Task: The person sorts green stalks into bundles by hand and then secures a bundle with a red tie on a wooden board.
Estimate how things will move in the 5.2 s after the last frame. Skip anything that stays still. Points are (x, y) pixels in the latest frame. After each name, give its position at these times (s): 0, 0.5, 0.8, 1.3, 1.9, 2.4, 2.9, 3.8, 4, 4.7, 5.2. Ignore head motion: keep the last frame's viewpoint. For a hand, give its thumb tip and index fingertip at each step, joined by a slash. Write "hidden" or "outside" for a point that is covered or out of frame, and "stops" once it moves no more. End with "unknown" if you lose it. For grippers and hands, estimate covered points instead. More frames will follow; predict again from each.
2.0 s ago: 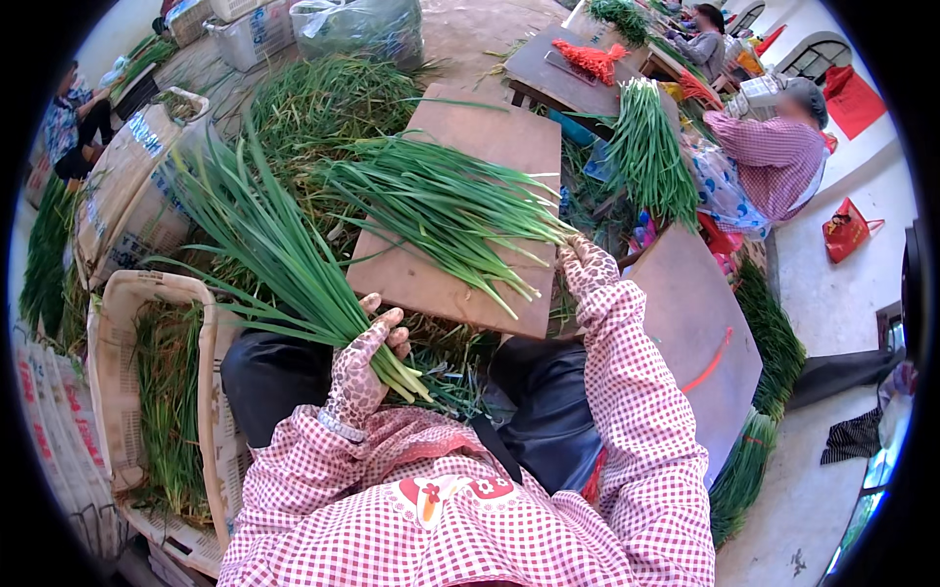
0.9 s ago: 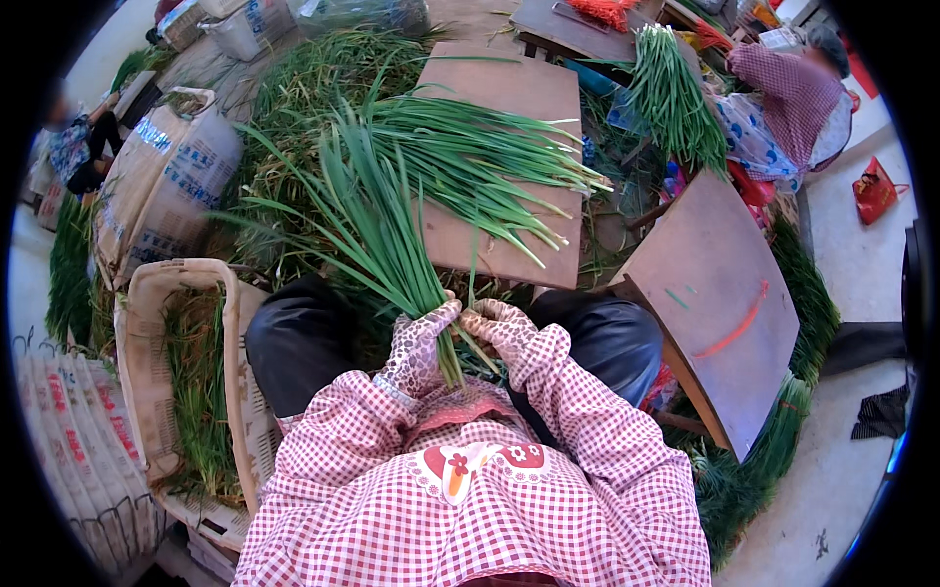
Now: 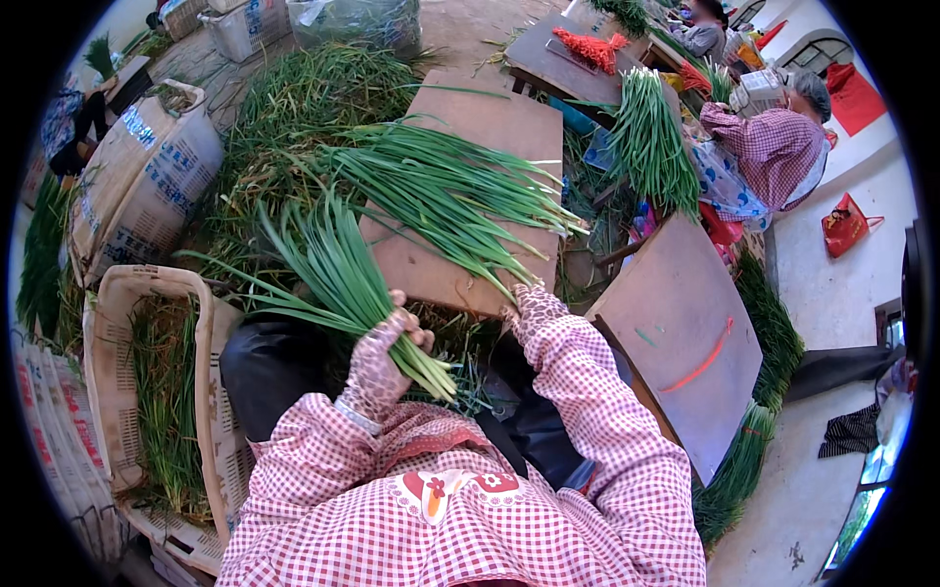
bunch of green stalks: (345, 286) (370, 306) (294, 276) (306, 276) (313, 283) (385, 277) (347, 269) (376, 276) (374, 267) (335, 258) (360, 293)
left hand: (400, 313)/(399, 296) (432, 342)/(433, 330) (356, 295)/(346, 267) (341, 293)/(345, 275) (387, 308)/(383, 293) (432, 333)/(432, 317) (416, 313)/(415, 304) (423, 325)/(426, 312) (428, 325)/(432, 318) (377, 301)/(376, 268) (423, 339)/(426, 337)
right hand: (501, 288)/(514, 287) (466, 376)/(467, 397) (473, 376)/(483, 392) (539, 249)/(542, 235) (524, 289)/(520, 295) (449, 385)/(450, 389) (435, 328)/(443, 328) (444, 359)/(442, 363) (433, 384)/(435, 372) (522, 296)/(533, 275) (483, 320)/(475, 333)

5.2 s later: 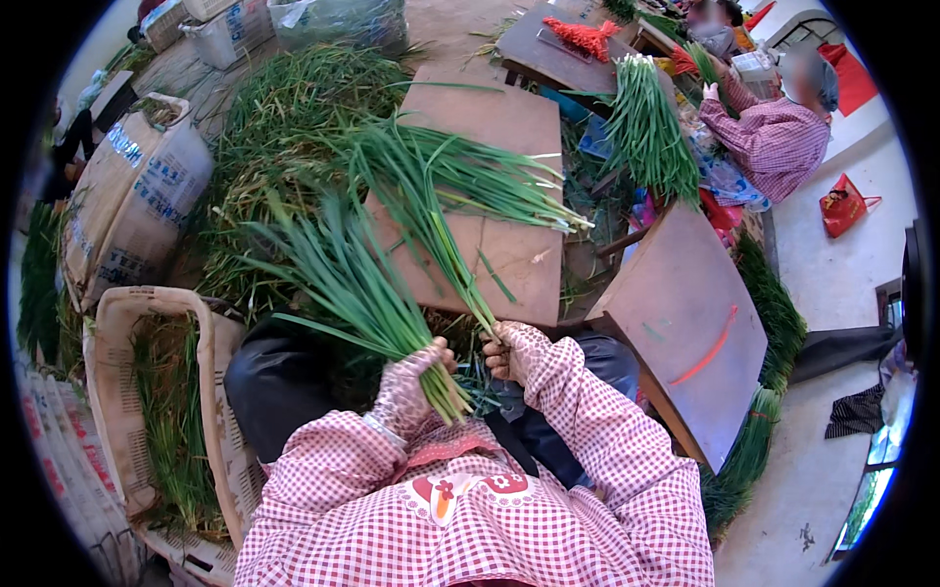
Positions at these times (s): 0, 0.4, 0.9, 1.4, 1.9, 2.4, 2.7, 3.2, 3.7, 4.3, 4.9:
bunch of green stalks: (367, 301) (376, 301) (367, 303) (311, 310) (303, 309) (334, 295) (338, 304) (343, 294) (340, 304) (309, 313) (323, 311)
left hand: (434, 346)/(436, 342) (435, 356)/(450, 353) (416, 372)/(423, 370) (365, 385)/(365, 353) (337, 392)/(351, 344) (396, 356)/(401, 342) (401, 367)/(400, 343) (407, 358)/(414, 347) (390, 388)/(397, 374) (364, 360)/(375, 338) (386, 346)/(410, 333)
right hand: (493, 322)/(485, 335) (443, 363)/(440, 359) (430, 329)/(432, 333) (492, 258)/(494, 249) (436, 266)/(438, 255) (535, 290)/(527, 272) (426, 315)/(423, 308) (420, 392)/(415, 380) (385, 245)/(385, 234) (444, 276)/(436, 258) (430, 332)/(429, 333)

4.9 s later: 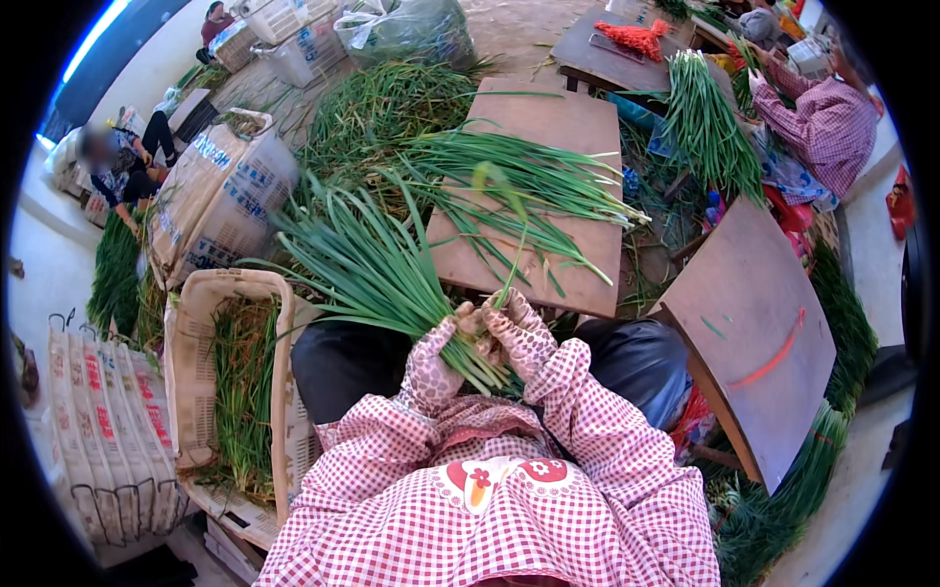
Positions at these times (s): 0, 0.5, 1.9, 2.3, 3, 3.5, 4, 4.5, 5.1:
bunch of green stalks: (389, 286) (353, 229) (407, 256) (389, 272) (409, 272) (376, 249) (372, 244) (320, 227) (402, 214)
left hand: (445, 321)/(468, 312) (428, 289)/(434, 266) (432, 297)/(443, 277) (458, 321)/(452, 306) (477, 326)/(481, 321) (452, 296)/(440, 290) (443, 294)/(435, 289) (380, 268)/(372, 243) (464, 264)/(465, 251)
right hand: (485, 310)/(485, 313) (513, 356)/(523, 311) (562, 214)/(574, 201) (563, 312)/(567, 308) (492, 340)/(495, 343) (528, 354)/(545, 332) (492, 383)/(489, 362) (534, 264)/(560, 248) (514, 325)/(511, 329)

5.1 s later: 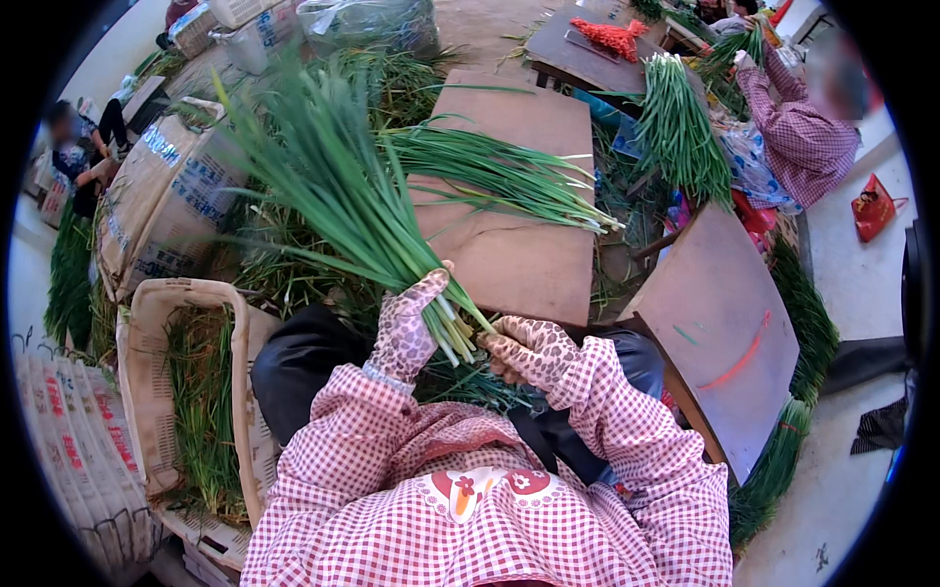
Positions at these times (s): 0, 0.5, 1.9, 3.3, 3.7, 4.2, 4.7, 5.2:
bunch of green stalks: (367, 220) (363, 227) (454, 262) (462, 236) (479, 221) (535, 326) (752, 301) (798, 201)
left hand: (436, 276)/(436, 261) (430, 261)/(436, 252) (496, 320)/(508, 312) (522, 293)/(535, 292) (539, 310)/(550, 293) (447, 284)/(467, 276) (420, 271)/(432, 267) (415, 302)/(407, 292)
right hand: (491, 341)/(485, 343) (542, 455)/(531, 438) (509, 383)/(514, 368) (508, 346)/(532, 288) (536, 323)/(543, 292) (625, 413)/(627, 363) (854, 351)/(877, 304) (815, 313)/(832, 284)

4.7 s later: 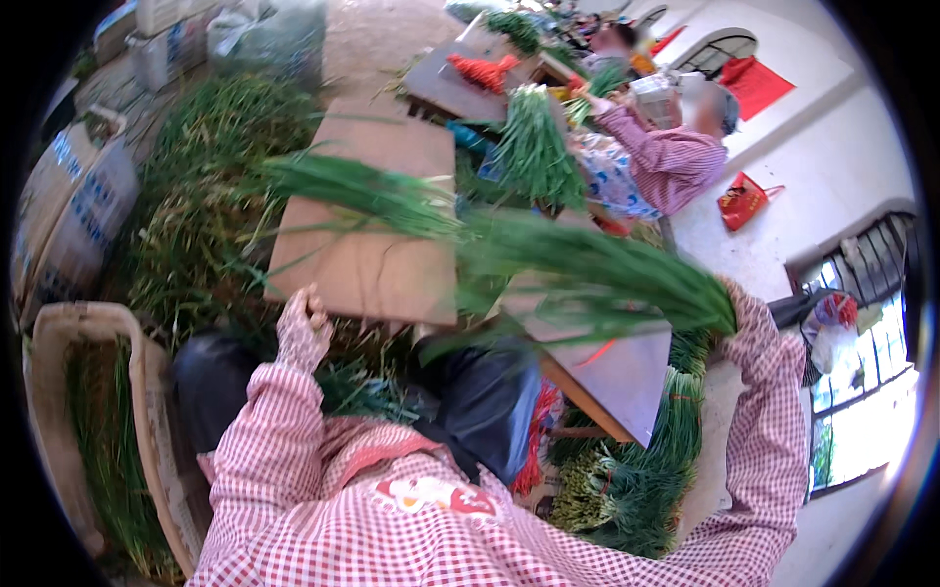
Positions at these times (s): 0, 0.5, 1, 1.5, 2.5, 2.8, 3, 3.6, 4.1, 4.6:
bunch of green stalks: (609, 276) (649, 194) (606, 270) (562, 304) (541, 301) (542, 302) (555, 307) (547, 299) (556, 292) (558, 305)
left hand: (301, 289)/(311, 285) (297, 321)/(288, 312) (346, 328)/(348, 312) (571, 362)/(560, 355) (538, 383)/(539, 376) (532, 390)/(531, 383) (543, 391)/(541, 377) (544, 387)/(538, 368) (544, 383)/(540, 357) (537, 383)/(535, 367)
right hand: (720, 294)/(735, 254) (678, 282)/(692, 256) (609, 343)/(622, 324) (554, 374)/(571, 357) (537, 355)/(527, 345) (525, 360)/(522, 350) (533, 360)/(527, 349) (566, 357)/(563, 353) (550, 349)/(550, 347) (561, 375)/(556, 367)

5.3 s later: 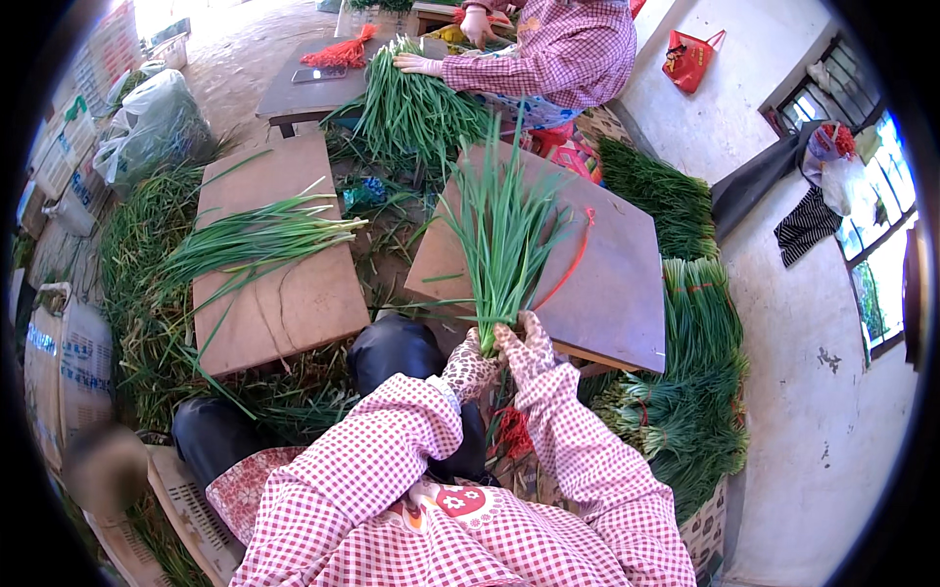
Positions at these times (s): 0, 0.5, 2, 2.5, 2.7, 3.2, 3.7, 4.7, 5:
bunch of green stalks: (499, 249) (511, 257) (495, 270) (357, 277) (260, 255) (245, 212) (160, 286) (70, 391) (57, 396)
single green leaf: hidden hidden hidden hidden hidden hidden hidden (267, 438) (282, 358)
left hand: (501, 355)/(495, 334) (483, 338)/(496, 340) (506, 418)/(517, 396) (379, 272)/(380, 228) (279, 233)/(270, 191) (314, 230)/(286, 187) (224, 284)/(196, 264) (73, 358)/(65, 358) (49, 368)/(50, 361)
right hand: (496, 325)/(501, 320) (503, 336)/(512, 332) (493, 341)/(489, 333) (412, 402)/(385, 392) (440, 446)/(419, 430) (384, 370)/(384, 345) (299, 389)/(303, 369) (386, 444)/(382, 447) (362, 387)/(356, 389)

